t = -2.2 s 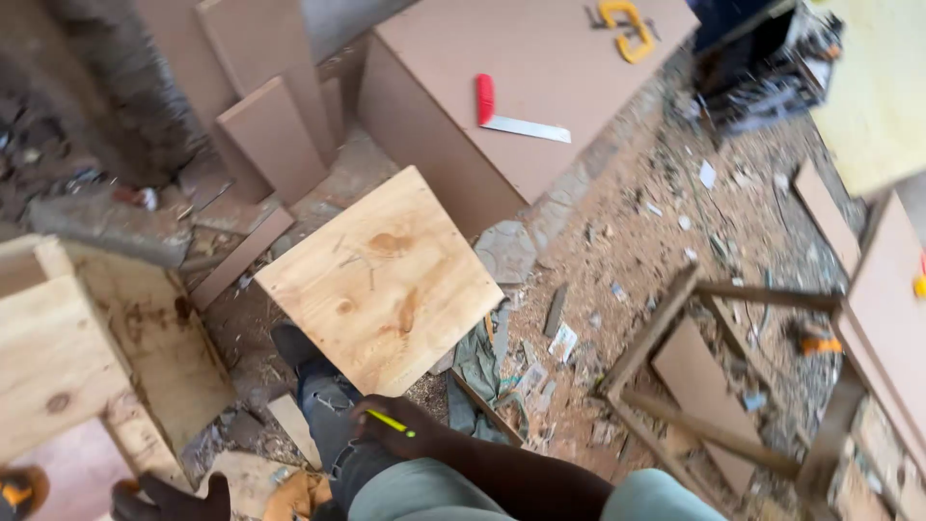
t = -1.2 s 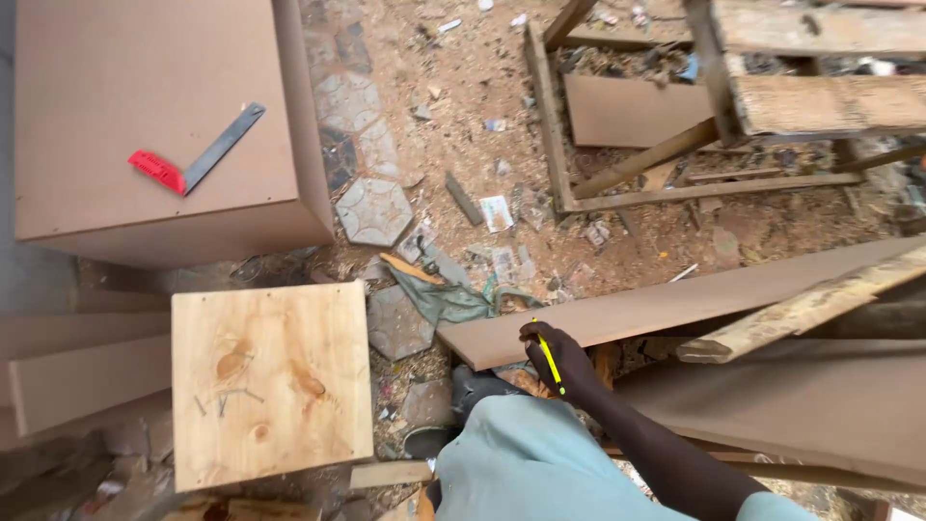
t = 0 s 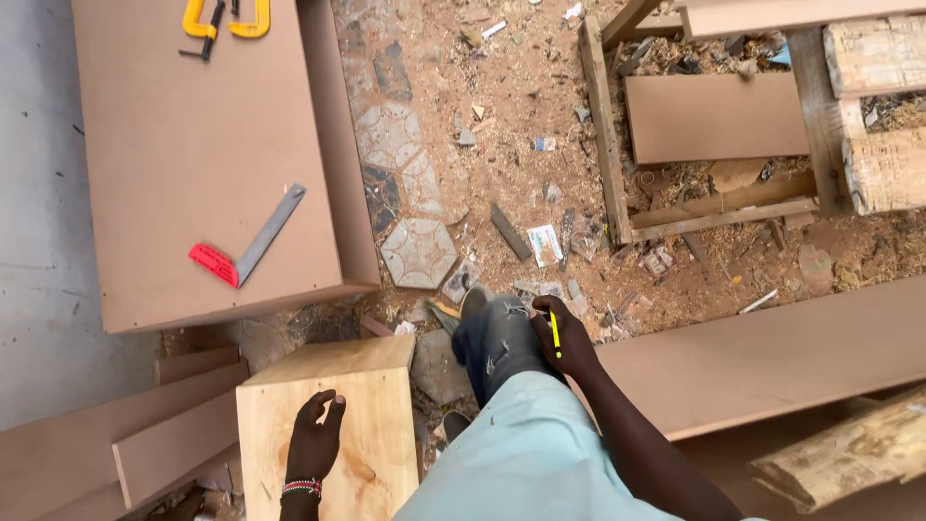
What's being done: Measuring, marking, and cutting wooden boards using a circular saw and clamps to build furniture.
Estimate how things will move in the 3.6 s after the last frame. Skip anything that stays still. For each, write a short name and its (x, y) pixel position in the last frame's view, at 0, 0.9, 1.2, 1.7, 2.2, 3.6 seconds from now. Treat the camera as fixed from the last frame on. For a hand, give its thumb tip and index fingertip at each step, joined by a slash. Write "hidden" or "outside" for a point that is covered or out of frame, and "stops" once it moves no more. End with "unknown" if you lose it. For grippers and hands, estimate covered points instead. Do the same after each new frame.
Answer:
yellow pencil: (556, 333) outside outside outside outside outside
left hand: (340, 397)/(339, 395) outside outside outside outside outside
right hand: (535, 315)/(535, 307) outside outside outside outside outside

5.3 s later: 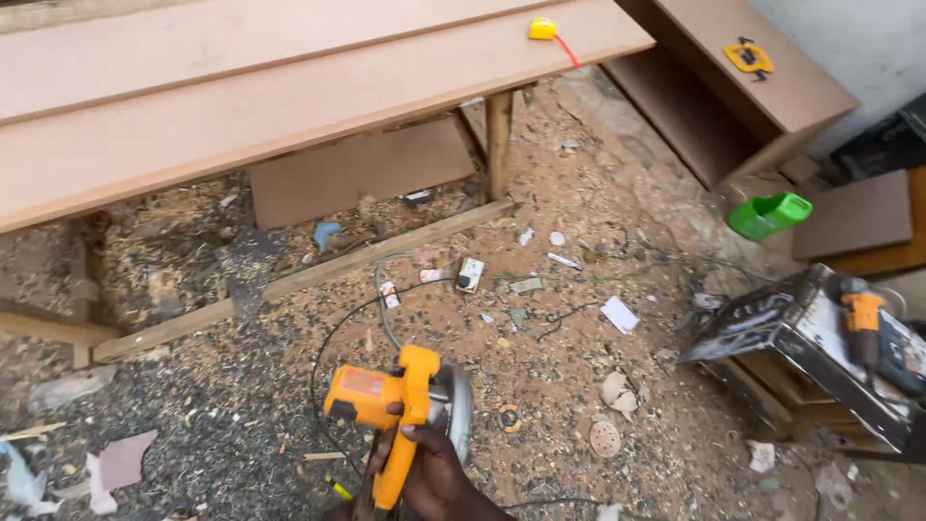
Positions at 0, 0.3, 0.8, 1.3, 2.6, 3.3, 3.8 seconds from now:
yellow pencil: hidden (456, 408) (421, 172) outside outside outside outside
orange circular saw: (405, 412) (640, 444) (680, 466) (780, 299) (805, 13) outside outside
right hand: (404, 427)/(389, 409) (665, 433)/(653, 421) (738, 463)/(720, 468) (813, 273)/(807, 277) outside outside outside

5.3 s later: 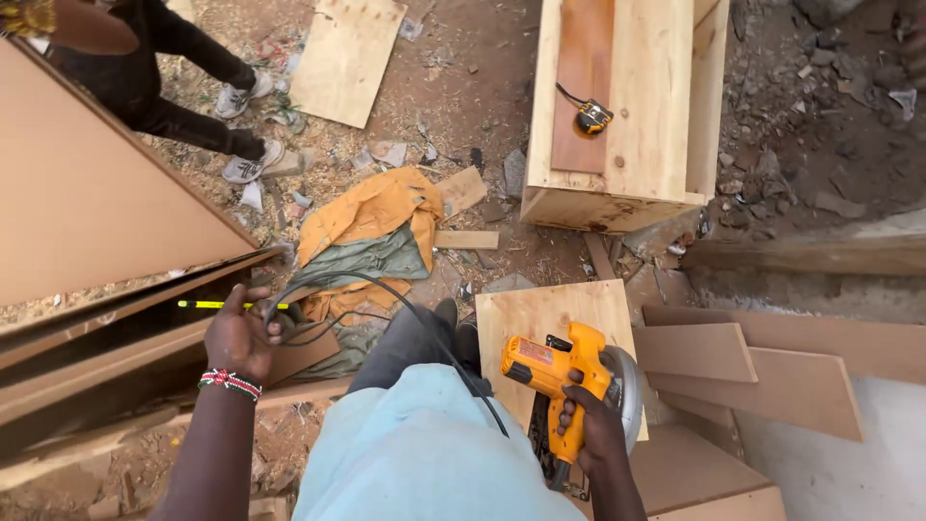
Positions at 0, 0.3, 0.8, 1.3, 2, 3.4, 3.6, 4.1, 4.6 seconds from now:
yellow pencil: (229, 305) (256, 251) (301, 246) (424, 182) hidden (455, 170) (460, 168) hidden hidden
orange circular saw: (573, 388) (558, 343) (522, 244) (537, 174) (522, 212) (532, 208) (532, 205) (530, 213) (517, 229)
left hand: (242, 286)/(262, 295) (280, 242)/(293, 254) (314, 257)/(327, 254) (443, 176)/(441, 189) (447, 212)/(453, 211) (468, 183)/(466, 195) (471, 182)/(469, 192) (444, 197)/(446, 205) (452, 199)/(455, 206)
right hand: (566, 387)/(569, 375) (546, 339)/(552, 331) (508, 255)/(509, 254) (523, 191)/(524, 190) (525, 208)/(529, 202) (526, 205)/(536, 195) (524, 204)/(537, 193) (513, 136)/(527, 122) (503, 115)/(502, 129)

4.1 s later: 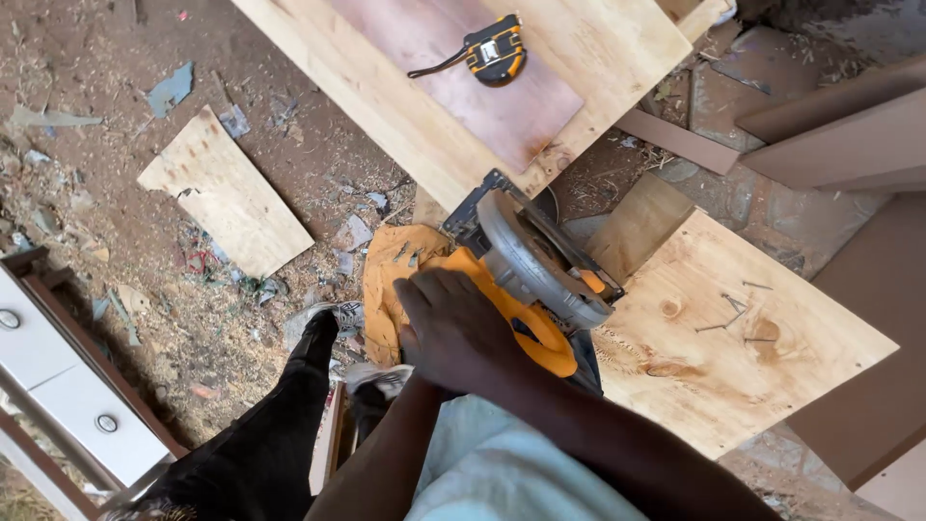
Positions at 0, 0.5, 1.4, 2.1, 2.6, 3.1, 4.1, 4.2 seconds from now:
yellow pencil: hidden hidden (574, 217) (561, 218) (552, 205) (556, 202) (560, 195) (566, 196)
left hand: (422, 324)/(432, 320) (431, 323)/(440, 315) (432, 315)/(445, 310) stops
right hand: (399, 328)/(394, 286) (365, 276)/(383, 283) (568, 216)/(552, 201) (556, 211)/(538, 201) (548, 198)/(528, 190) (551, 190)/(530, 186) (552, 187)/(533, 182) (559, 189)/(541, 188)

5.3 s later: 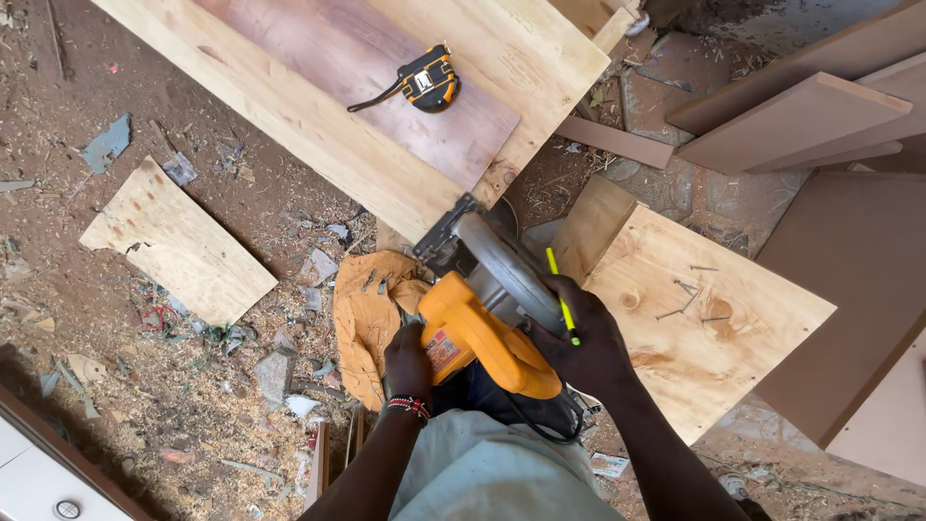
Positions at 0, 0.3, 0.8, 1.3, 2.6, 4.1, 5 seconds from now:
yellow pencil: (563, 297) (670, 380) (770, 424) (781, 414) (612, 24) (594, 28) (560, 125)
orange circular saw: (489, 311) (581, 337) (703, 353) (704, 349) (679, 351) stops
black and orange tape measure: (428, 81) (428, 81) (428, 81) (435, 71) (417, 273) (420, 268) (422, 264)
left hand: (410, 343)/(424, 331) (503, 343)/(513, 330) (609, 279)/(613, 263) (453, 92)/(417, 51) (434, 272)/(427, 275) (435, 251)/(433, 277) (437, 245)/(438, 270)
right hand: (523, 324)/(533, 278) (619, 394)/(644, 367) (716, 406)/(752, 400) (721, 393)/(766, 393) (600, 30)/(592, 28) (578, 36)/(576, 34) (519, 141)/(518, 139)

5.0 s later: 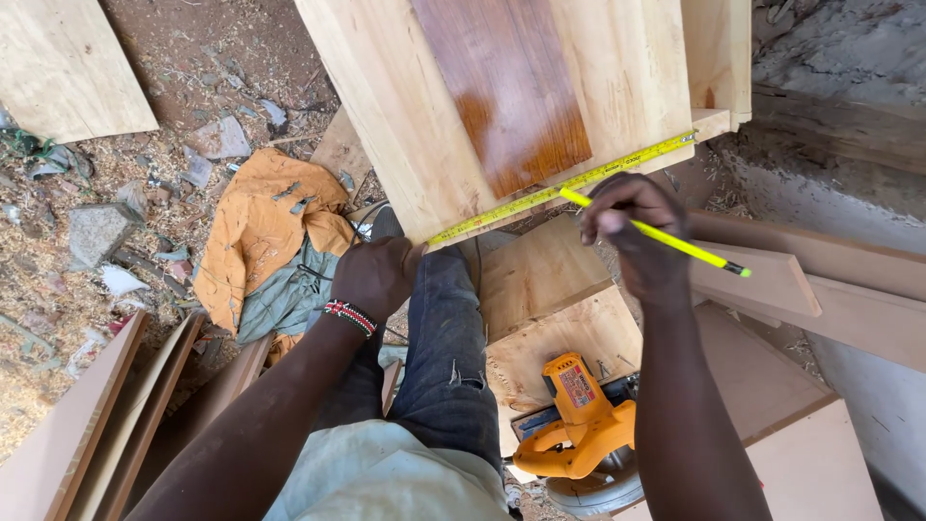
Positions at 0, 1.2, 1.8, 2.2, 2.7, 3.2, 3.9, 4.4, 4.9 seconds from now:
yellow pencil: (654, 232) (547, 249) (551, 261) (550, 257) (547, 251) (548, 248) (550, 247) (551, 244) (594, 233)
right hand: (604, 219)/(596, 208) (494, 227)/(488, 220) (498, 229)/(497, 226) (496, 228)/(495, 224) (492, 223)/(489, 219) (492, 221)/(489, 217) (493, 221)/(490, 218) (492, 221)/(490, 215) (522, 208)/(527, 204)

